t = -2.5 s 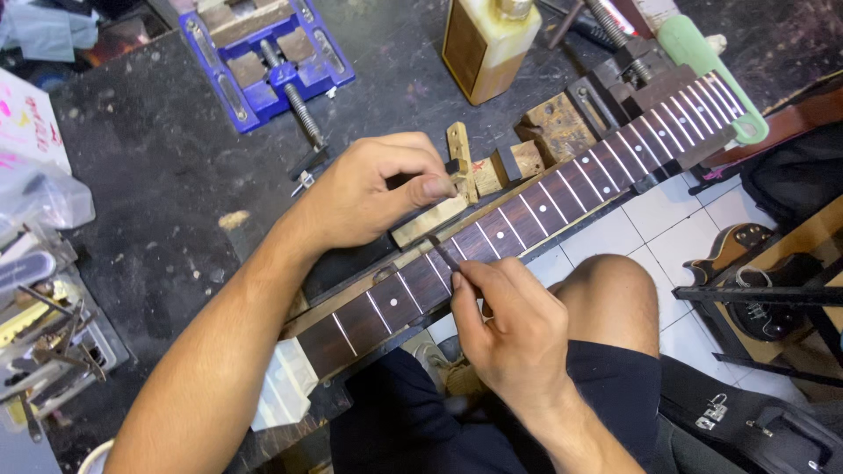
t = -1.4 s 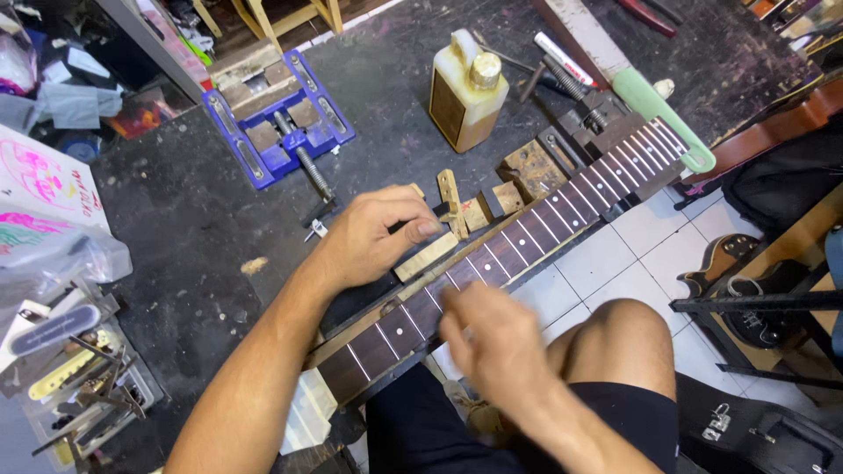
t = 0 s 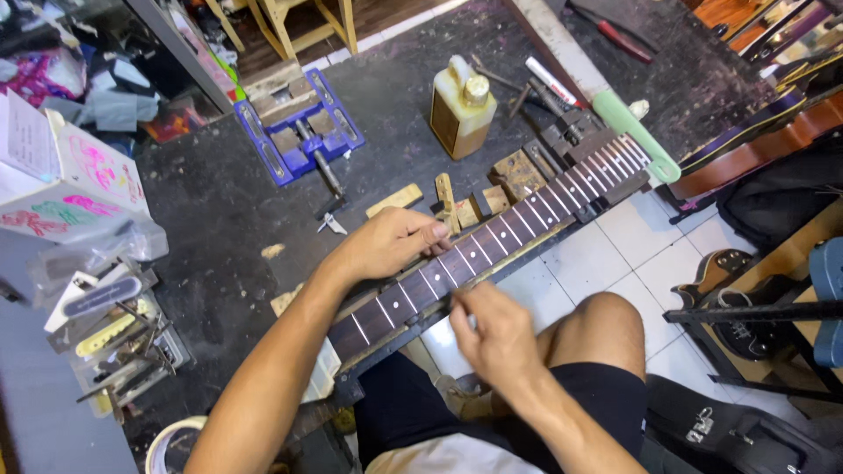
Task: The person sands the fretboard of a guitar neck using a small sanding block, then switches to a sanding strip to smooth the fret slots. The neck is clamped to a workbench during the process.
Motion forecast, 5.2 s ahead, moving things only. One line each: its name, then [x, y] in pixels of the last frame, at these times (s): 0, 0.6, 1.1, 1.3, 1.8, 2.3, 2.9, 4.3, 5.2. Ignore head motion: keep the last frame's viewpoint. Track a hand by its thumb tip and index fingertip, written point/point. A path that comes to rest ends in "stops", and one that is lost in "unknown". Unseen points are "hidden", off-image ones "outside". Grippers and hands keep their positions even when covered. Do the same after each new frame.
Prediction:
small thin dark sanding strip: [448, 298] [441, 302] [432, 284] [431, 279] [437, 265] [439, 265] [447, 275] [428, 282] [431, 284]
left hand: [450, 228]/[448, 252] [437, 234]/[445, 252] [436, 234]/[443, 253] [435, 234]/[441, 253] [428, 219]/[444, 232] [428, 221]/[441, 232] [427, 224]/[439, 236] [421, 230]/[435, 237] [423, 230]/[435, 238]
right hand: [458, 304]/[450, 302] [449, 312]/[442, 306] [448, 311]/[442, 313] [440, 304]/[439, 311] [448, 283]/[445, 286] [444, 281]/[443, 288] [455, 295]/[452, 298] [439, 303]/[437, 297] [443, 309]/[443, 302]

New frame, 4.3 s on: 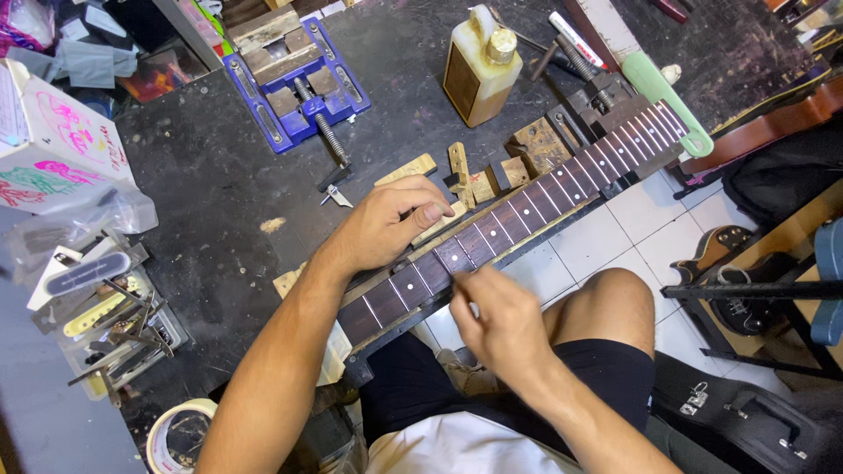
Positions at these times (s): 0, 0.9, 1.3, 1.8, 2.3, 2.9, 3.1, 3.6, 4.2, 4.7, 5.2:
small thin dark sanding strip: [444, 265] [447, 267] [437, 279] [434, 252] [435, 251] [434, 257] [416, 268] [413, 263] [439, 253] [436, 274] [420, 275]
left hand: [440, 209]/[451, 216] [441, 208]/[451, 217] [444, 204]/[450, 221] [439, 201]/[451, 215] [425, 190]/[448, 165] [427, 187]/[444, 159] [424, 186]/[441, 158] [426, 188]/[443, 160] [425, 190]/[442, 162] stops
right hand: [456, 288]/[453, 280] [460, 294]/[459, 287] [441, 303]/[443, 310] [450, 273]/[443, 276] [440, 273]/[443, 282] [434, 275]/[438, 283] [427, 286]/[429, 293] [426, 289]/[423, 295] [450, 274]/[445, 274] [443, 289]/[438, 298] [429, 299]/[439, 313]

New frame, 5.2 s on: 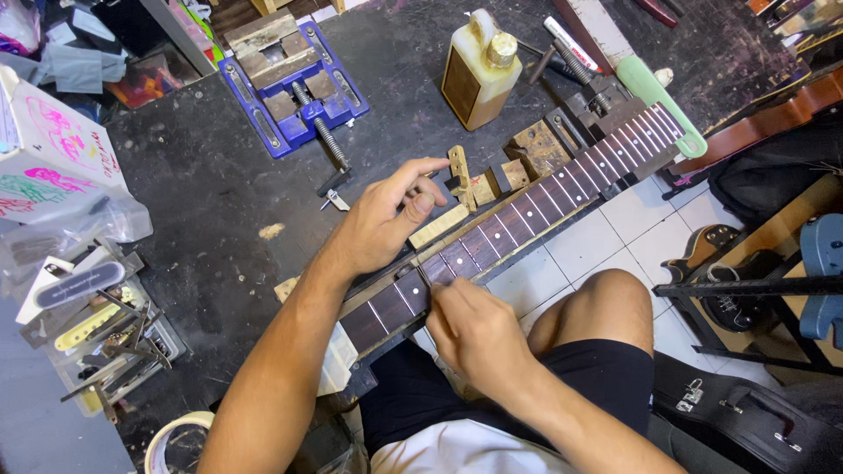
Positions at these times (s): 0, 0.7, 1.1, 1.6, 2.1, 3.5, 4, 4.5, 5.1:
small thin dark sanding strip: [424, 278] [450, 269] [438, 286] [422, 282] [426, 299] [418, 273] [397, 281] [397, 282] [419, 273]
right hand: [434, 302]/[445, 316] [464, 292]/[457, 291] [446, 298]/[441, 297] [432, 306]/[438, 319] [434, 322]/[434, 325] [425, 294]/[424, 310] [402, 306]/[410, 319] [403, 306]/[404, 316] [429, 294]/[433, 307]

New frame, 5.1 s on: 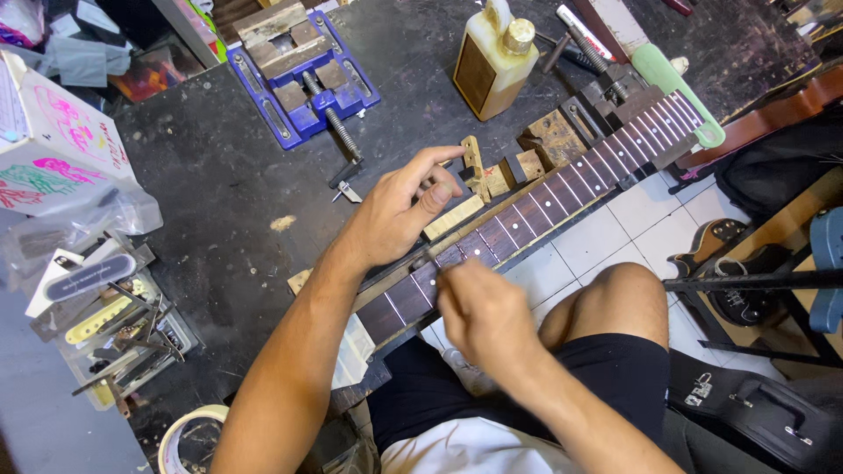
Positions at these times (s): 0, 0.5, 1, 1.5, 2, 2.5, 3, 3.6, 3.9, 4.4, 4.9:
small thin dark sanding strip: [436, 263] [439, 269] [438, 264] [444, 272] [445, 277] [445, 276] [444, 277] [422, 291] [429, 299] stops
right hand: [446, 284]/[451, 298] [453, 295]/[451, 301] [453, 290]/[457, 299] [454, 291]/[456, 295] [456, 303]/[458, 303] [454, 304]/[455, 304] [454, 302]/[455, 300] [434, 319]/[433, 319] [439, 318]/[441, 319] [438, 321]/[446, 336] [434, 317]/[436, 315]

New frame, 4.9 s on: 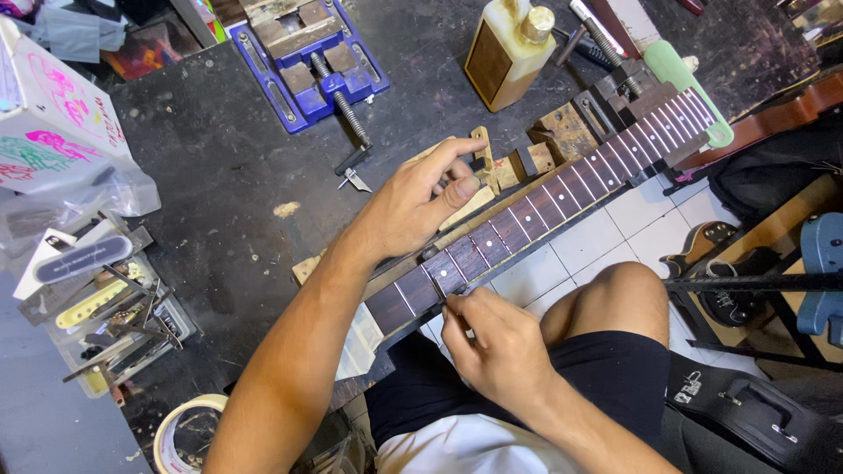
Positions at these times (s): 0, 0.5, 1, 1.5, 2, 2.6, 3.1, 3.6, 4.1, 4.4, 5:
small thin dark sanding strip: [437, 288] [406, 305] [412, 316] [406, 302] [404, 293] [415, 278] [415, 270] [418, 258] [419, 269] [418, 260] [422, 272]
left hand: [473, 183]/[487, 148] [474, 182]/[488, 149] [474, 182]/[487, 149] [472, 180]/[485, 145] [460, 165]/[477, 136] [450, 154]/[468, 133] [441, 147]/[465, 128] stops
right hand: [446, 308]/[448, 306] [416, 330]/[422, 340] [422, 330]/[433, 347] [417, 330]/[419, 330] [417, 316]/[415, 325] [421, 293]/[421, 302] [416, 290]/[420, 303] [424, 281]/[426, 290] [425, 283]/[427, 294] [424, 286]/[427, 295] [420, 295]/[426, 309]

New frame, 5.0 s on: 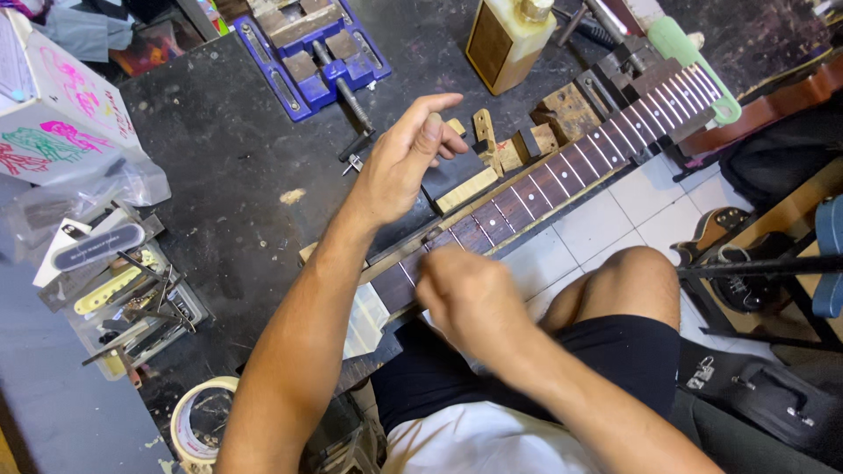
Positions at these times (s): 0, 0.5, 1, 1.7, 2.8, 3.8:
small thin dark sanding strip: [424, 250] [428, 247] [428, 249] [415, 288] [417, 287] [508, 227]
left hand: [434, 122]/[459, 102] [437, 122]/[462, 104] [434, 120]/[462, 111] [437, 122]/[465, 112] [437, 124]/[463, 112] [487, 187]/[492, 186]
right hand: [423, 273]/[429, 287] [434, 269]/[441, 285] [439, 270]/[447, 284] [421, 304]/[434, 315] [427, 308]/[439, 323] [518, 243]/[522, 247]

